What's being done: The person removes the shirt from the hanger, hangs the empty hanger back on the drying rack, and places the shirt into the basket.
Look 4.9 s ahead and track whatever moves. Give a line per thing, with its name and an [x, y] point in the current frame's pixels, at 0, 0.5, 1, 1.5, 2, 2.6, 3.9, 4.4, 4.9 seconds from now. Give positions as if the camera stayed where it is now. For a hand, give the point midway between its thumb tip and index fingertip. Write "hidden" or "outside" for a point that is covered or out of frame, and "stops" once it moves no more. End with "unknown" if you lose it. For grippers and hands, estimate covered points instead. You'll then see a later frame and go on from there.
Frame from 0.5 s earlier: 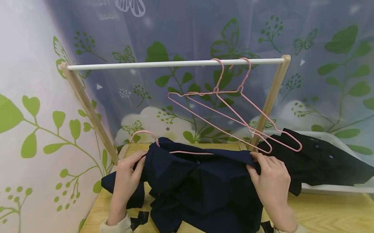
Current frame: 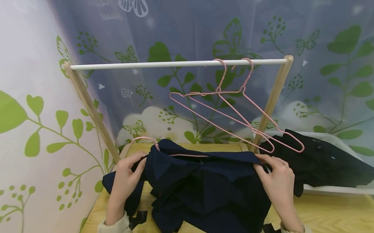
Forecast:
navy blue shirt: [202, 189] [203, 189] [201, 189] [201, 188] [201, 189] [198, 187] [197, 183] [197, 182] [195, 181]
pink wire hanger: [174, 162] [178, 161] [176, 161] [175, 161] [174, 162] [168, 160] [172, 155] [172, 153] [167, 150]
left hand: [153, 156] [158, 154] [154, 153] [152, 153] [152, 154] [146, 153] [149, 150] [148, 150] [139, 148]
right hand: [250, 157] [251, 158] [244, 159] [246, 159] [251, 164] [244, 161] [241, 158] [246, 153] [251, 156]

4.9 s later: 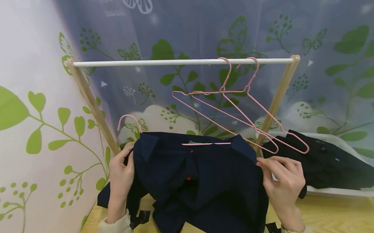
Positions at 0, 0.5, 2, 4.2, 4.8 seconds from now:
navy blue shirt: [198, 181] [198, 182] [196, 187] [197, 187] [192, 187]
pink wire hanger: [169, 149] [175, 149] [171, 157] [181, 155] [175, 158]
left hand: [141, 147] [148, 148] [144, 151] [160, 149] [151, 147]
right hand: [255, 156] [250, 158] [249, 167] [253, 166] [238, 163]

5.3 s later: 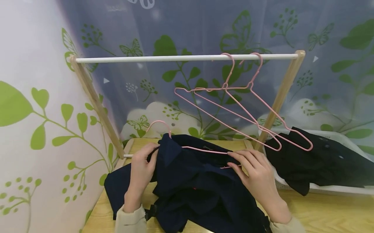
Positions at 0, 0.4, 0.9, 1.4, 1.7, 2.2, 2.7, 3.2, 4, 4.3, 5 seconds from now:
navy blue shirt: [193, 188] [193, 188] [193, 186] [192, 185] [191, 185] [192, 185] [192, 186] [191, 185] [188, 187] [186, 189] [185, 185]
pink wire hanger: [181, 159] [181, 160] [185, 158] [178, 155] [179, 155] [177, 154] [179, 156] [176, 156] [181, 155] [189, 159] [204, 162]
left hand: [162, 147] [165, 148] [162, 147] [153, 146] [153, 146] [150, 146] [153, 148] [148, 147] [157, 146] [165, 147] [167, 151]
right hand: [226, 156] [219, 155] [227, 153] [228, 175] [236, 167] [238, 172] [237, 167] [241, 172] [228, 167] [220, 151] [231, 153]

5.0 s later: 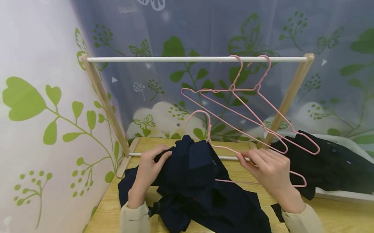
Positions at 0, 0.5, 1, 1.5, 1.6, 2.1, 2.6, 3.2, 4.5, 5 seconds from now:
navy blue shirt: [190, 184] [192, 181] [188, 180] [189, 184] [190, 184] [189, 185] [189, 185] [189, 185] [190, 186] [189, 193]
pink wire hanger: [210, 162] [242, 157] [275, 153] [282, 137] [273, 135] [225, 109] [212, 107] [211, 107] [207, 108] [207, 108]
left hand: [173, 150] [151, 145] [132, 143] [140, 143] [142, 143] [146, 143] [150, 144] [153, 145] [213, 197] [162, 169]
right hand: [237, 154] [269, 149] [306, 149] [313, 139] [303, 136] [249, 113] [228, 108] [233, 116] [214, 184] [212, 198]

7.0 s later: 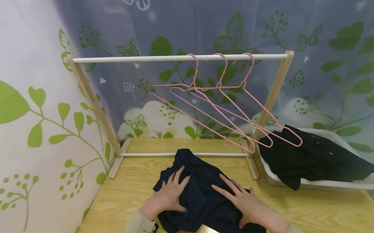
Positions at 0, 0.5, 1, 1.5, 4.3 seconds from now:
navy blue shirt: [202, 193] [204, 192] [204, 191] [212, 183] [302, 150]
left hand: [191, 189] [197, 185] [197, 182] [202, 177] [291, 156]
right hand: [221, 200] [211, 186] [215, 183] [224, 178] [306, 147]

